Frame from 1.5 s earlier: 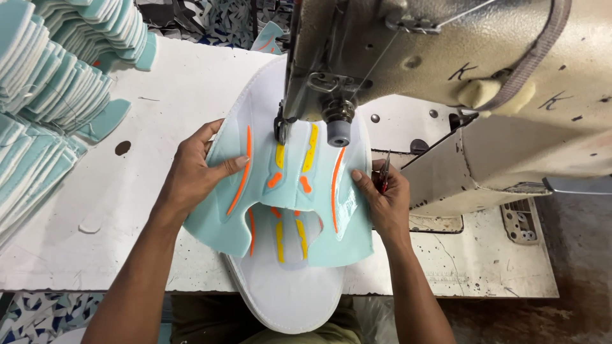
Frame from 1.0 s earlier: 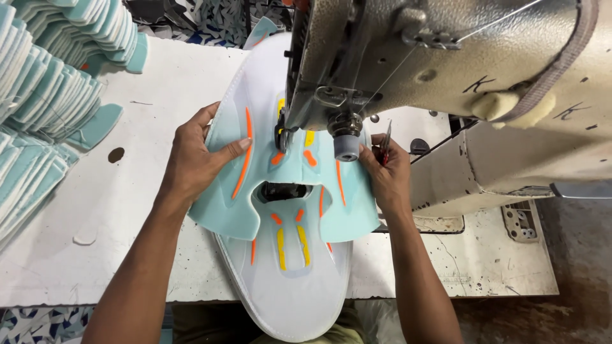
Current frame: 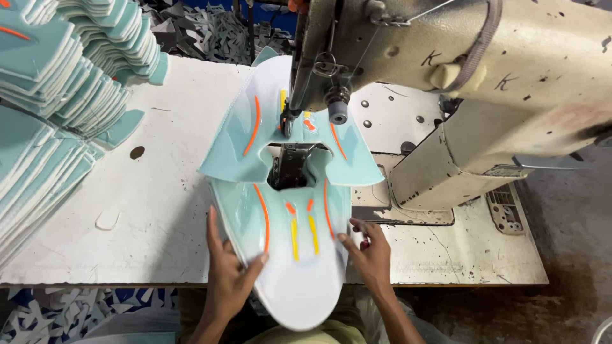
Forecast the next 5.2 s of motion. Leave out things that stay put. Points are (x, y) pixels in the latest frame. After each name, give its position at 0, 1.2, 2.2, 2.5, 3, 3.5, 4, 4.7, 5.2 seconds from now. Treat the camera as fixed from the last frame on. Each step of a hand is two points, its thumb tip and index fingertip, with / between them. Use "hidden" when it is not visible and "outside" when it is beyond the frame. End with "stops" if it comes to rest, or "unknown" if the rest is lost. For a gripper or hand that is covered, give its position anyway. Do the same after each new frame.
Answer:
mint and white shoe upper: (287, 124) (287, 124) (287, 124) (277, 89) (276, 17) (272, 52) hidden hidden hidden
mint and white shoe upper: (300, 244) (295, 180) (299, 158) (303, 148) (303, 148) (303, 148) (304, 164) (306, 139) (310, 127)
red-handled thread snips: (361, 239) (370, 196) (371, 162) (388, 158) (401, 148) (413, 139) (376, 161) (374, 134) (375, 130)
left hand: (263, 258)/(228, 222) (258, 165)/(250, 142) (235, 137)/(210, 117) (226, 124)/(224, 117) (230, 71)/(242, 68) (211, 108)/(187, 97) (284, 191)/(273, 163) (287, 161)/(276, 134) (287, 145)/(276, 116)
right hand: (340, 238)/(353, 222) (343, 188)/(339, 185) (357, 165)/(355, 167) (382, 167)/(379, 161) (330, 100)/(323, 87) (385, 136)/(394, 123) (349, 163)/(349, 145) (349, 137)/(349, 122) (351, 134)/(353, 119)

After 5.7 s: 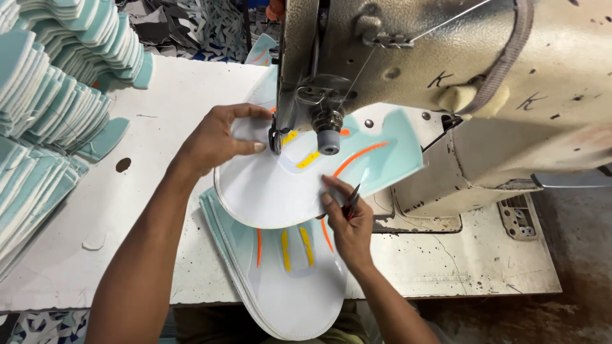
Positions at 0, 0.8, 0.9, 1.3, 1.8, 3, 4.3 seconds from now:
mint and white shoe upper: (298, 155) (299, 154) (298, 150) (303, 154) (287, 173) (285, 142) (258, 110)
mint and white shoe upper: (296, 263) (296, 263) (296, 263) (296, 263) (296, 263) (296, 263) outside
red-handled thread snips: (352, 203) (394, 182) (400, 179) (374, 119) (384, 203) (380, 146) hidden
left hand: (263, 150)/(269, 117) (273, 180)/(254, 147) (271, 176)/(254, 142) (260, 155)/(263, 122) (246, 184)/(222, 145) (250, 148)/(229, 117) outside/(177, 295)
right hand: (322, 199)/(322, 182) (368, 224)/(350, 213) (378, 167)/(375, 158) (359, 134)/(365, 127) (355, 204)/(354, 192) (354, 147)/(353, 137) (364, 343)/(375, 296)

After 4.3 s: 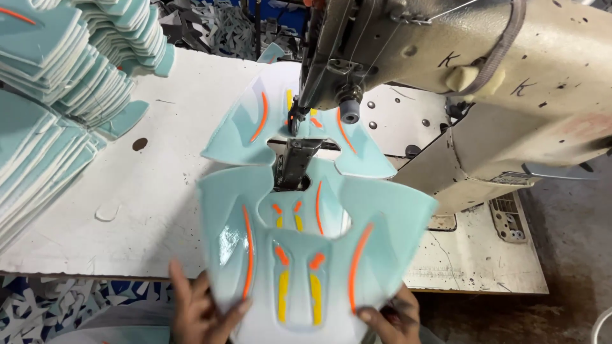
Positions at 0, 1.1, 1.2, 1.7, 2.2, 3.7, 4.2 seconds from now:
mint and white shoe upper: (292, 117) (292, 117) (292, 117) (292, 117) hidden (277, 5) hidden
mint and white shoe upper: (300, 296) (298, 189) (300, 184) (304, 172) (301, 157) (301, 157) (306, 168)
red-handled thread snips: hidden (373, 195) (374, 191) (375, 168) (389, 166) hidden (378, 172)
left hand: (246, 299)/(195, 254) (262, 168)/(252, 147) (263, 163)/(254, 142) (267, 152)/(255, 130) (218, 131)/(194, 124) (250, 67)/(256, 63) (276, 189)/(269, 151)
right hand: (363, 310)/(374, 270) (344, 192)/(344, 191) (346, 187)/(346, 186) (350, 167)/(348, 168) (381, 175)/(379, 167) (332, 104)/(331, 96) (366, 179)/(368, 151)

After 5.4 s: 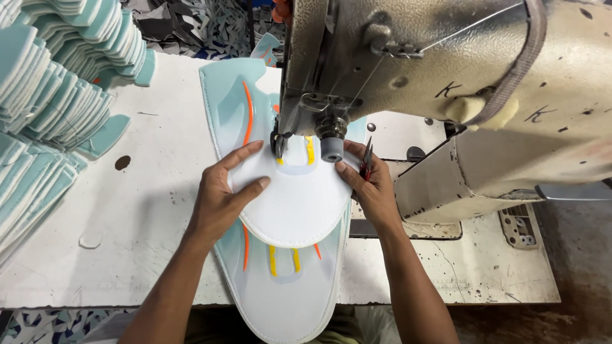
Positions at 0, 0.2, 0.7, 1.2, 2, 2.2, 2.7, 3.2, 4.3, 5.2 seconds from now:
mint and white shoe upper: (295, 158) (293, 156) (294, 163) (294, 162) (302, 164) (300, 167) (286, 183) (285, 175) (277, 150) (277, 150)
mint and white shoe upper: (285, 272) (285, 272) (285, 272) (285, 272) (285, 272) (285, 272) (285, 272) (285, 272) (281, 268) outside
red-handled thread snips: (367, 162) (365, 165) (322, 228) (344, 182) (371, 122) (384, 147) (376, 208) (375, 194) (345, 253) (410, 339)
left hand: (268, 183)/(261, 145) (263, 176)/(259, 137) (243, 147)/(215, 107) (272, 196)/(255, 167) (257, 166)/(261, 138) (259, 154)/(269, 126) (235, 205)/(221, 164) (238, 185)/(226, 147) (250, 267)/(203, 238) outside
right hand: (336, 164)/(338, 147) (334, 166)/(335, 149) (303, 215)/(313, 181) (324, 241)/(314, 225) (361, 126)/(362, 118) (364, 161)/(363, 145) (349, 207)/(350, 194) (349, 194)/(351, 181) (326, 261)/(344, 238) (358, 321)/(370, 301)

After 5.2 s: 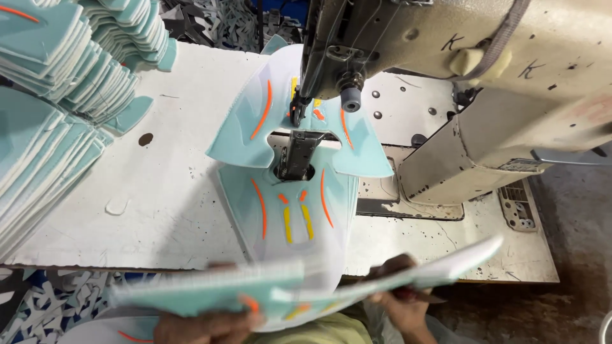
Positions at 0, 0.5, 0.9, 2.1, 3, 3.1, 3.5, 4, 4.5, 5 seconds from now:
mint and white shoe upper: (292, 113) (292, 113) (292, 113) (270, 82) (259, 5) (254, 8) (255, 32) hidden hidden hidden
mint and white shoe upper: (301, 296) (295, 192) (297, 172) (292, 149) (292, 149) (292, 149) (292, 149) (303, 158) (299, 149) (301, 143)
red-handled thread snips: (413, 294) (380, 185) (377, 165) (390, 144) (380, 107) (378, 103) (374, 88) (380, 142) (372, 134) (374, 130)
left hand: (255, 304)/(249, 290) (258, 164)/(250, 147) (261, 144)/(254, 127) (212, 113)/(205, 106) (229, 36)/(234, 36) (225, 33)/(230, 35) (197, 52)/(197, 59) (287, 178)/(277, 148) (283, 163)/(272, 133) (285, 152)/(277, 123)
right hand: (365, 281)/(376, 263) (347, 182)/(349, 179) (347, 159)/(348, 158) (380, 151)/(376, 147) (336, 97)/(337, 98) (334, 95)/(334, 94) (359, 97)/(366, 101) (351, 147)/(348, 132) (345, 136)/(343, 126) (348, 133)/(347, 122)

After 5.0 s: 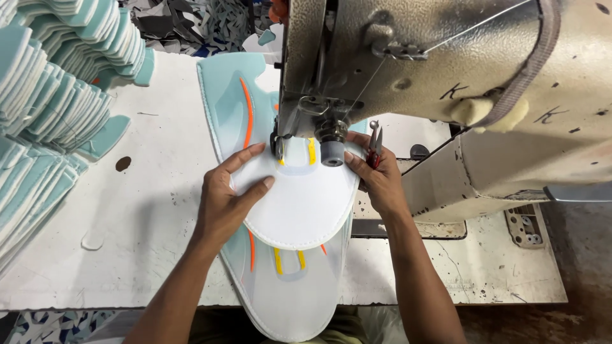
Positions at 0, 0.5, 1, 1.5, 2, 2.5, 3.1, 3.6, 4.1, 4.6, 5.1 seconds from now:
mint and white shoe upper: (295, 158) (298, 156) (304, 158) (306, 159) (305, 168) (293, 180) (288, 171) (289, 147) (283, 141) stops
mint and white shoe upper: (290, 272) (290, 272) (290, 272) (290, 272) (290, 272) (290, 272) (290, 272) (290, 272) (289, 266) (297, 320) (278, 246)
red-handled thread snips: (375, 150) (366, 193) (326, 232) (383, 148) (371, 124) (389, 193) (384, 184) (383, 153) (348, 250) (370, 264) (376, 216)
left hand: (273, 181)/(264, 146) (264, 158)/(268, 123) (290, 216)/(260, 177) (277, 192)/(264, 158) (262, 172)/(265, 141) (244, 186)/(216, 144) (238, 172)/(224, 134) (235, 149)/(218, 116) (260, 259)/(212, 229) (254, 329)/(249, 294) (244, 196)/(236, 173)
right hand: (345, 155)/(344, 138) (336, 191)/(334, 170) (309, 223)/(321, 192) (368, 144)/(370, 134) (357, 128)/(358, 119) (360, 193)/(361, 186) (356, 182)/(356, 174) (362, 155)/(358, 152) (329, 259)/(349, 233) (350, 278)/(356, 265) (342, 210)/(346, 200)

